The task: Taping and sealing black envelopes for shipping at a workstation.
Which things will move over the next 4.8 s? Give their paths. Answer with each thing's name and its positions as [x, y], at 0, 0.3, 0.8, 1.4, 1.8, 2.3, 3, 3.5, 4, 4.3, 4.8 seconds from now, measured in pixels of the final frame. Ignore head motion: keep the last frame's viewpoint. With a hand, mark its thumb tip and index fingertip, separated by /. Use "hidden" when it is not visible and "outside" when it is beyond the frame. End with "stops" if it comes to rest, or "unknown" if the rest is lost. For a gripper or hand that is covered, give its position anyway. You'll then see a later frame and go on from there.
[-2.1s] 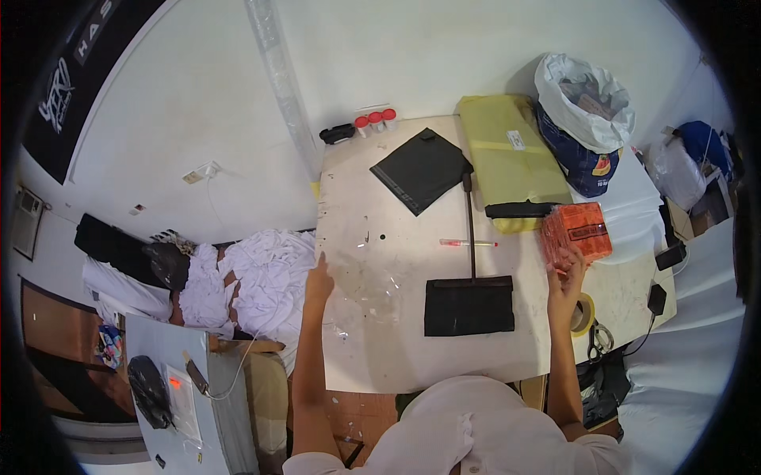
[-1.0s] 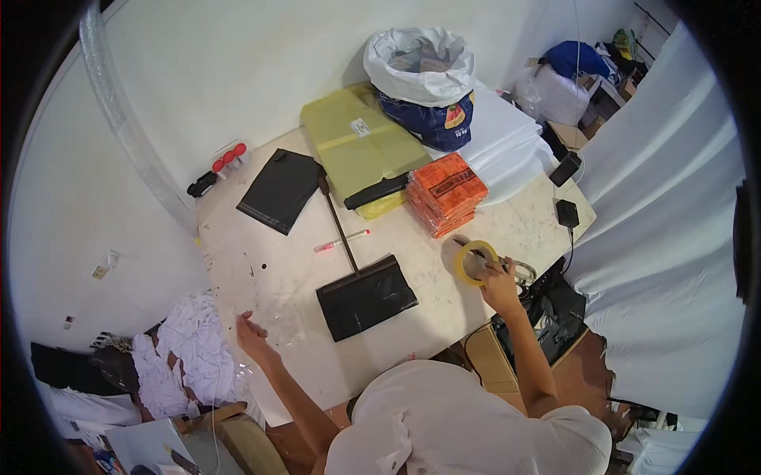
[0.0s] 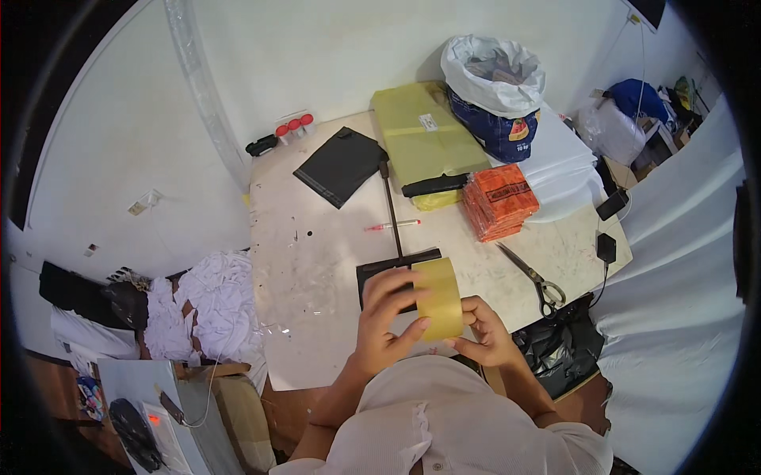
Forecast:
roll of yellowish clear packing tape: [438, 299] [439, 290] [448, 283] [450, 285] [458, 285] [494, 282] [495, 286] [478, 298] [473, 305] [483, 303] [517, 282]
left hand: [425, 321]/[417, 285] [427, 327]/[405, 272] [435, 334]/[398, 317] [441, 337]/[434, 311] [445, 309]/[451, 292] [452, 307]/[461, 284] [460, 292]/[463, 255] [454, 335]/[421, 282] [451, 356]/[407, 314] [453, 352]/[410, 302] [470, 315]/[483, 295]
right hand: [447, 346]/[447, 317] [459, 326]/[446, 299] [477, 305]/[464, 302] [477, 308]/[465, 306] [444, 325]/[458, 298] [455, 313]/[473, 293] [473, 316]/[486, 298] [489, 318]/[483, 310] [488, 332]/[482, 326] [496, 335]/[487, 323] [471, 315]/[494, 300]

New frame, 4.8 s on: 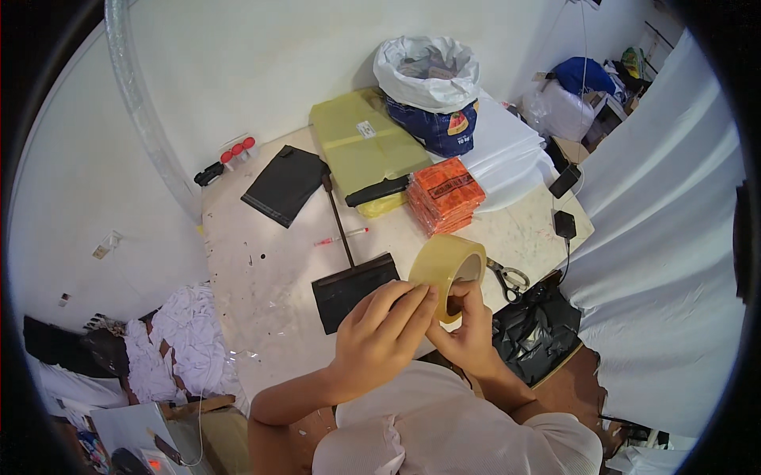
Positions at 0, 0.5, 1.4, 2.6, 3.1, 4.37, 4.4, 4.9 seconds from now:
roll of yellowish clear packing tape: [448, 277] [469, 264] [437, 260] [383, 310] [371, 333] [439, 317] [442, 312] [444, 260]
left hand: [420, 315]/[428, 294] [433, 304]/[437, 292] [440, 308]/[438, 273] [407, 298]/[404, 262] [370, 315]/[382, 288] [418, 236]/[425, 222] [432, 241]/[436, 222] [456, 206]/[456, 181]
right hand: [424, 315]/[445, 296] [439, 303]/[458, 284] [434, 324]/[454, 305] [422, 303]/[422, 275] [403, 298]/[404, 295] [451, 338]/[444, 320] [460, 335]/[453, 315] [500, 296]/[508, 278]

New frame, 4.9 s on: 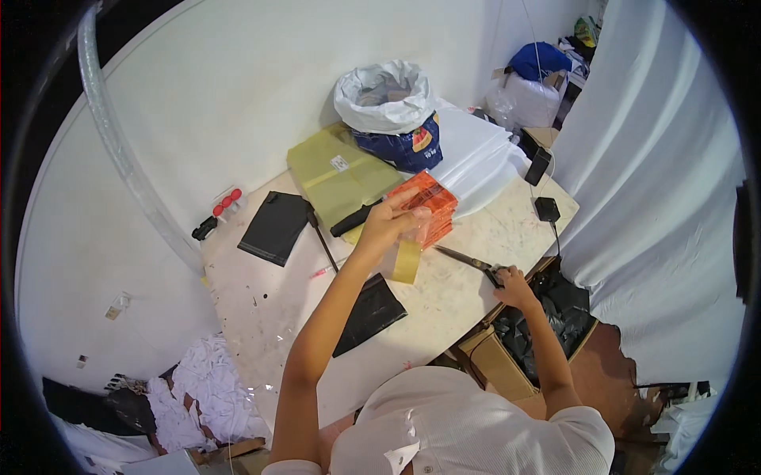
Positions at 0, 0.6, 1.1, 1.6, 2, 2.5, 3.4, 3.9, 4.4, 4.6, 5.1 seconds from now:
roll of yellowish clear packing tape: [405, 261] [419, 287] [430, 292] stops
large metal scissors: [479, 266] [481, 266] [481, 266] [481, 266] [481, 266] [481, 266] [514, 276] [491, 262] [482, 256] [481, 256] [495, 270]
cut strip of clear tape: hidden hidden hidden hidden hidden hidden hidden hidden hidden [438, 222] [388, 229]
left hand: [422, 214]/[420, 192] [398, 219]/[392, 200] [410, 221]/[405, 203] [403, 225]/[402, 213] [393, 209]/[388, 207] [407, 200]/[416, 194] [444, 196]/[453, 209] [445, 189]/[453, 202] [445, 188]/[454, 201] [443, 183]/[454, 199] [363, 204]/[403, 223]
right hand: [496, 292]/[501, 273] [415, 304]/[434, 293] [424, 312]/[443, 302] [424, 315]/[443, 304] [425, 315]/[442, 303] [478, 291]/[481, 276] [547, 306]/[549, 277] [524, 294]/[525, 265] [513, 284]/[512, 256] [517, 278]/[513, 258] [514, 291]/[515, 278]

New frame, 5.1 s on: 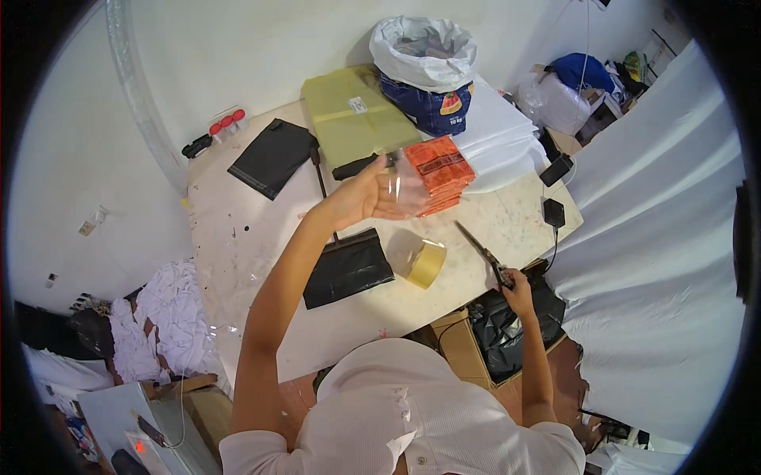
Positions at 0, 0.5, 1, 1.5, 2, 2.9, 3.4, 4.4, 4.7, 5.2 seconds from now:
folded black envelope: [347, 268] [347, 268] [347, 268] [347, 268] [347, 268] [347, 268] [347, 268] [343, 280] [332, 293] [345, 294]
cut strip of clear tape: [404, 186] [384, 271] [343, 281] [335, 263] [352, 256] [347, 263] [347, 264] hidden hidden hidden
left hand: [384, 152]/[419, 184] [375, 282]/[394, 264] [311, 315]/[320, 301] [309, 275]/[303, 261] [330, 262]/[314, 249] [327, 271]/[318, 269] [339, 276]/[332, 263] [336, 306]/[348, 284] [322, 318]/[329, 300] [314, 292]/[319, 289]
right hand: [502, 283]/[507, 270] [413, 257]/[387, 266] [373, 266]/[372, 255] [365, 256]/[365, 253] [388, 241]/[397, 227] [384, 253]/[386, 238] [361, 280]/[365, 250] [338, 233]/[335, 214] [344, 209]/[348, 196] [354, 272]/[356, 268]

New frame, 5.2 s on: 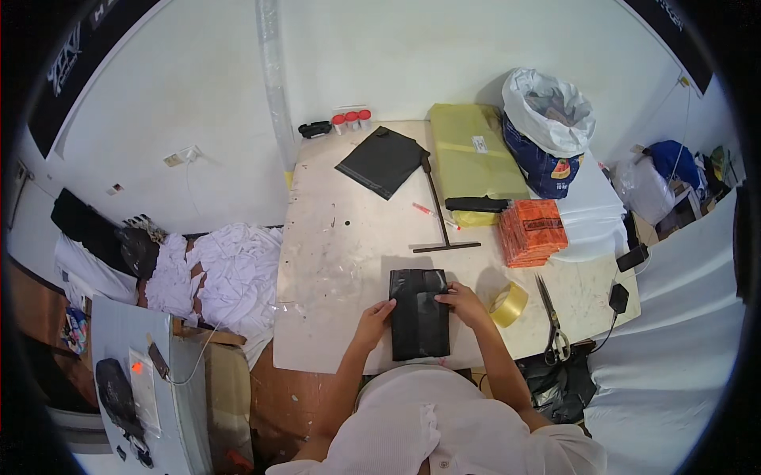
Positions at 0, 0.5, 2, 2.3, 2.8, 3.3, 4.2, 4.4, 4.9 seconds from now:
folded black envelope: [420, 315] [420, 324] [428, 341] [427, 341] [426, 340] [427, 342] [428, 331] [425, 327] [423, 318]
left hand: [393, 302]/[397, 301] [412, 313]/[413, 314] [398, 313]/[398, 313] [404, 325]/[399, 332] [402, 331]/[397, 336] [400, 334]/[397, 339] [402, 325]/[408, 304] [399, 320]/[401, 294] [396, 310]/[403, 288]
right hand: [436, 297]/[438, 294] [434, 309]/[430, 307] [462, 328]/[450, 328] [462, 329]/[451, 330] [461, 318]/[457, 325] [456, 333]/[459, 337] [457, 321]/[456, 309] [454, 322]/[448, 300] [453, 317]/[448, 291]

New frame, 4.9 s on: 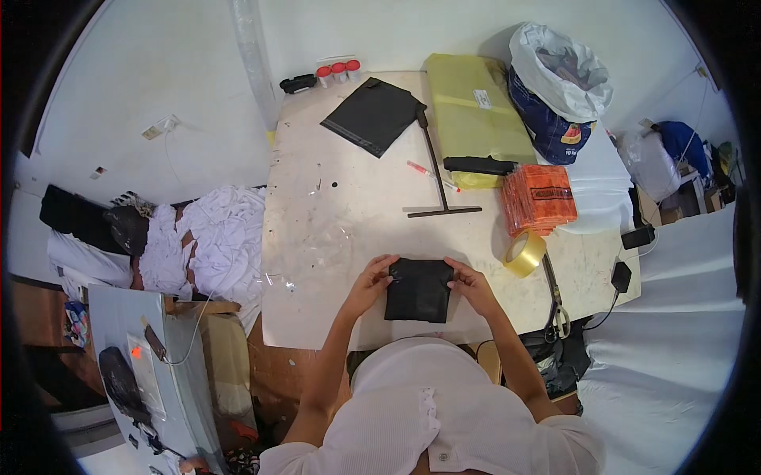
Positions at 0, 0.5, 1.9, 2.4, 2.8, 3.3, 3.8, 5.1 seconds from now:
roll of yellowish clear packing tape: [524, 253] [524, 253] [524, 253] [524, 253] [524, 253] [524, 253] [525, 252] [466, 311]
dark T-handle socket wrench: [435, 167] [435, 167] [435, 167] [435, 167] [429, 175] [420, 208] [426, 212] [426, 212]
left hand: [389, 279]/[397, 256] [430, 301]/[432, 272] [431, 300]/[434, 277] [432, 300]/[435, 277] [432, 298]/[435, 275] [432, 294]/[433, 278] [426, 302]/[430, 281] [455, 321]/[473, 260]
right hand: [451, 287]/[445, 259] [444, 286]/[441, 257] [442, 271]/[446, 258] [438, 257]/[437, 241] [427, 213]/[438, 211] [419, 249]/[429, 252] [484, 250]/[502, 245] [471, 344]/[471, 341]

